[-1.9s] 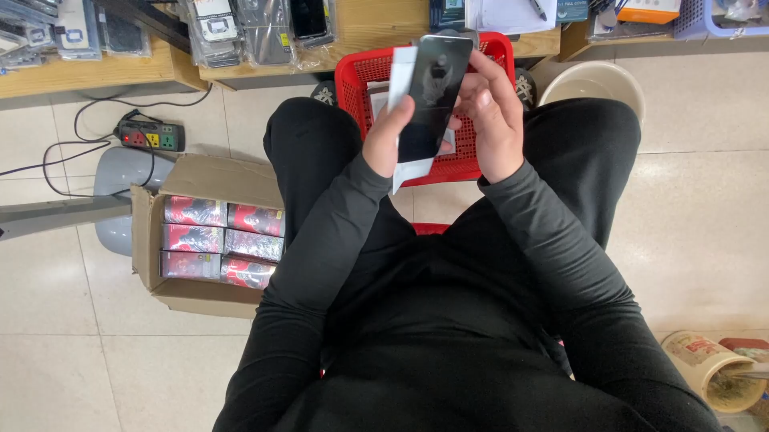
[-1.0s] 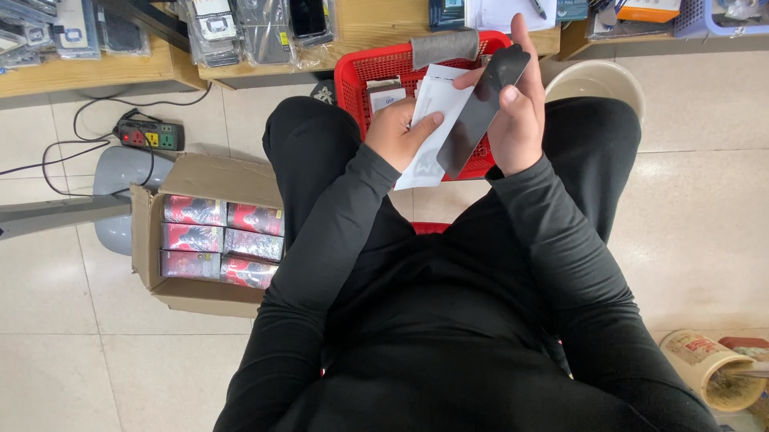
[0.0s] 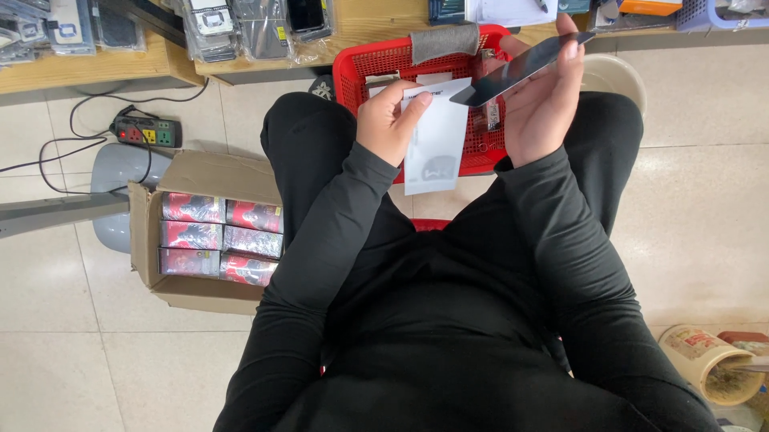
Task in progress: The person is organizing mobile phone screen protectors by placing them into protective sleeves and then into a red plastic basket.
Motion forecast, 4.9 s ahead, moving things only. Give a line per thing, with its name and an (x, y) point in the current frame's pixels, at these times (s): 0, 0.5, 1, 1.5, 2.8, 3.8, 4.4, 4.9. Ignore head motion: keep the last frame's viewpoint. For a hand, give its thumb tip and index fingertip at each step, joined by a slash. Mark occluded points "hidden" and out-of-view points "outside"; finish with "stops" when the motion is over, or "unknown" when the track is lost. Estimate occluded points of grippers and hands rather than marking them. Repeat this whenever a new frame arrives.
black glass screen protector: (520, 70) (516, 71) (503, 75) (478, 89) hidden hidden hidden hidden
white protective sleeve: (436, 136) (435, 107) (437, 105) (448, 108) (443, 119) (393, 105) (398, 116) (390, 115)
left hand: (426, 96)/(424, 90) (433, 105)/(428, 106) (436, 107)/(434, 104) (445, 115)/(445, 111) (447, 119)/(443, 101) (354, 46)/(361, 56) (359, 59)/(366, 56) (342, 45)/(349, 46)
right hand: (569, 53)/(554, 21) (563, 56)/(561, 25) (540, 56)/(556, 30) (496, 76)/(561, 27) (453, 94)/(462, 80) (396, 167)/(395, 175) (412, 126)/(417, 124) (394, 120)/(406, 118)

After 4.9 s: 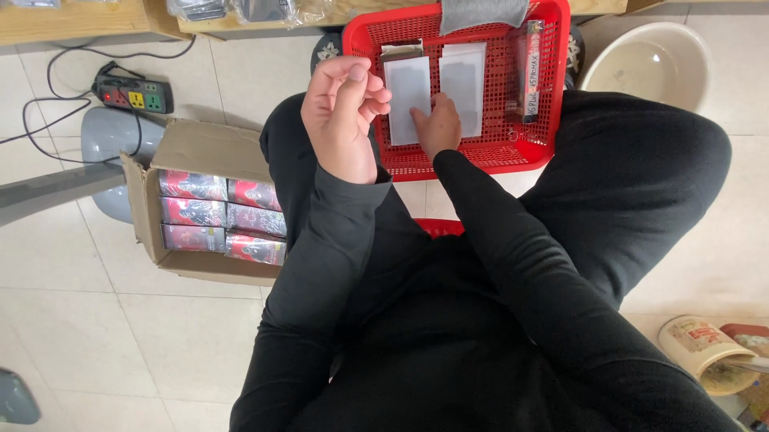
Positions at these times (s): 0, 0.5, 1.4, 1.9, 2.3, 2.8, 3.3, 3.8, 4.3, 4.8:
black glass screen protector: hidden hidden hidden hidden hidden (436, 67) (441, 77) (529, 172) (552, 165) (528, 143)
white protective sleeve: (463, 88) (463, 88) (462, 101) (432, 152) (433, 199) (442, 199) (448, 216) (508, 311) (522, 317) (500, 251)
left hand: (360, 70)/(368, 67) (387, 78)/(394, 77) (405, 87)/(414, 87) (426, 84)/(421, 62) (369, 107)/(480, 118) (380, 121)/(485, 126) (423, 146)/(454, 129) (488, 221)/(536, 206) (497, 233)/(543, 216) (494, 198)/(503, 163)
right hand: (414, 107)/(428, 103) (452, 108)/(486, 98) (485, 109)/(484, 109) (471, 142)/(470, 143) (423, 200)/(429, 212) (437, 198)/(434, 190) (492, 162)/(481, 158) (581, 197)/(511, 112) (609, 167)/(551, 91) (580, 153)/(535, 108)

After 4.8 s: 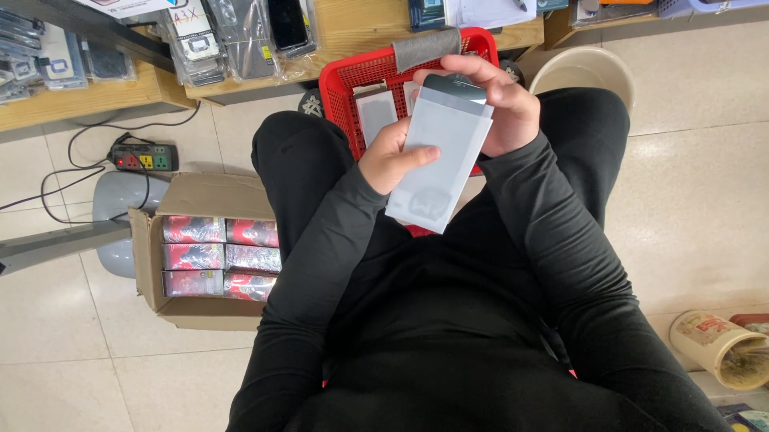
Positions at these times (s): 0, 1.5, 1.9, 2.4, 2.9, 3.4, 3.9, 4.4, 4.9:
black glass screen protector: (453, 96) (535, 66) (465, 111) (434, 141) (405, 121) (346, 95) (401, 118) (389, 114) (385, 114)
white protective sleeve: (437, 163) (440, 155) (429, 167) (416, 170) (398, 140) (341, 115) (393, 137) (384, 130) (381, 131)
left hand: (439, 147)/(446, 127) (433, 161)/(442, 148) (409, 153)/(429, 147) (408, 115)/(466, 129) (372, 99)/(413, 82) (306, 82)/(366, 68) (369, 101)/(402, 89) (355, 93)/(406, 89) (347, 90)/(394, 74)
right hand: (486, 88)/(448, 64) outside/(565, 5) (525, 23)/(470, 38) (470, 65)/(419, 56) (420, 136)/(401, 76) (374, 213)/(338, 169) (415, 148)/(388, 93) (420, 152)/(409, 80) (389, 176)/(361, 126)

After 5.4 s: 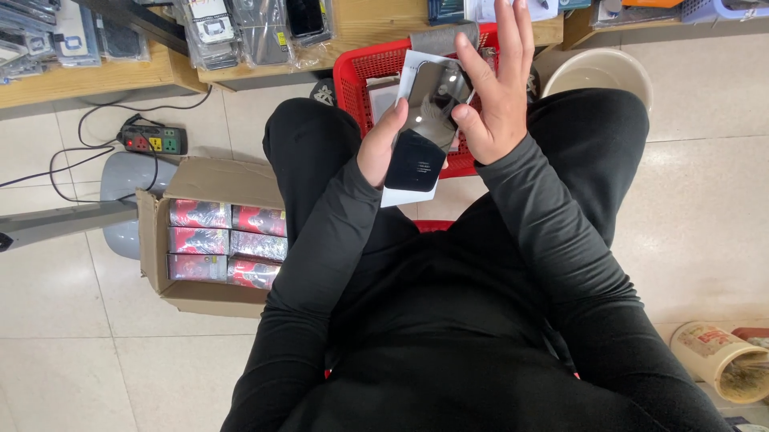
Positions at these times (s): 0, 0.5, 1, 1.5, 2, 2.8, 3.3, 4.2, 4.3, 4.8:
black glass screen protector: (428, 125) (372, 88) (426, 122) (431, 125) (419, 116) (406, 104) (361, 88) (377, 89) (375, 91) (367, 88)
white protective sleeve: (418, 137) (368, 102) (417, 134) (421, 135) (412, 129) (403, 117) (362, 101) (372, 101) (372, 103) (363, 100)
left hand: (406, 98)/(449, 99) (332, 70)/(397, 65) (404, 99)/(434, 85) (416, 103)/(441, 78) (392, 102)/(416, 86) (369, 81)/(422, 73) (322, 70)/(383, 52) (334, 71)/(401, 59) (331, 73)/(396, 53) (322, 73)/(387, 49)
right hand: (455, 113)/(459, 39) (384, 203)/(350, 156) (433, 140)/(417, 79) (430, 139)/(429, 67) (447, 103)/(450, 37) (446, 113)/(437, 50) (424, 151)/(395, 107) (408, 205)/(375, 156) (420, 205)/(382, 155) (425, 203)/(397, 147)

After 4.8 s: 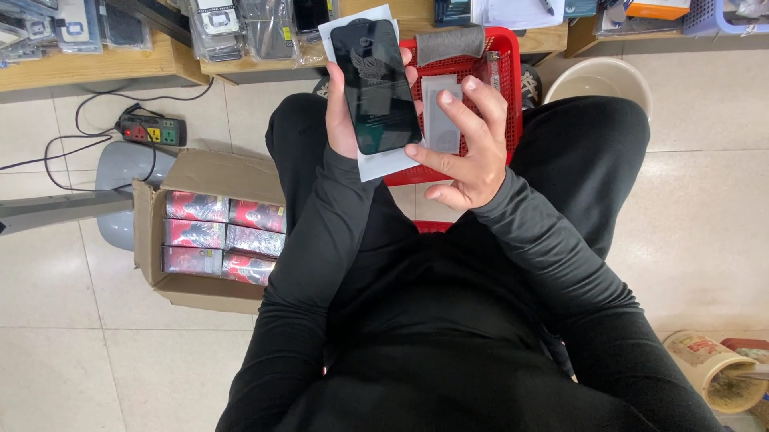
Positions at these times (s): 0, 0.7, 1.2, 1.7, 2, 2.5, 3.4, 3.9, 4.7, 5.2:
black glass screen protector: (376, 85) (418, 107) (450, 113) (473, 112) (483, 112) (480, 113) (472, 103) (418, 90) (438, 118) (394, 88)
white protective sleeve: (371, 97) (396, 107) (431, 121) (428, 116) (411, 106) (413, 108) (422, 108) (413, 127) (425, 141) (389, 117)
left hand: (332, 68)/(398, 47) (410, 93)/(406, 50) (461, 149)/(435, 51) (455, 123)/(430, 50) (435, 102)/(419, 47) (438, 104)/(417, 48) (454, 114)/(428, 52) (382, 78)/(449, 75) (406, 91)/(460, 103) (357, 67)/(409, 63)
right hand: (432, 201)/(405, 145) (432, 176)/(403, 128) (482, 133)/(451, 82) (512, 78)/(493, 29) (543, 67)/(477, 34) (537, 66)/(469, 42) (501, 80)/(492, 25) (479, 98)/(483, 39) (470, 109)/(457, 44) (401, 186)/(370, 136)

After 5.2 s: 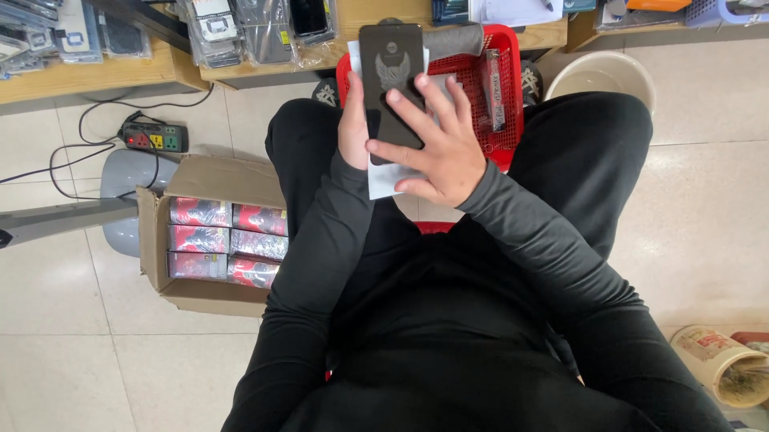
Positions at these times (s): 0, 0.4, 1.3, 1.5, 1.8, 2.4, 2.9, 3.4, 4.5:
black glass screen protector: (392, 94) (443, 134) (388, 91) (417, 117) (430, 120) (433, 123) (485, 107) (535, 107) (538, 71)
white protective sleeve: (387, 122) (423, 154) (383, 119) (407, 139) (418, 143) (417, 137) (442, 118) (434, 124) (441, 134)
left hand: (353, 73)/(406, 68) (416, 115)/(426, 108) (352, 73)/(406, 68) (387, 91)/(439, 87) (401, 98)/(446, 98) (407, 111)/(451, 110) (436, 113)/(448, 72) (428, 102)/(429, 89) (448, 111)/(443, 114)
right hand: (400, 192)/(368, 143) (463, 128)/(452, 60) (399, 202)/(363, 154) (438, 148)/(410, 89) (470, 124)/(471, 42) (470, 119)/(479, 40) (516, 71)/(487, 39) (594, 64)/(528, 11) (615, 46)/(580, 2)

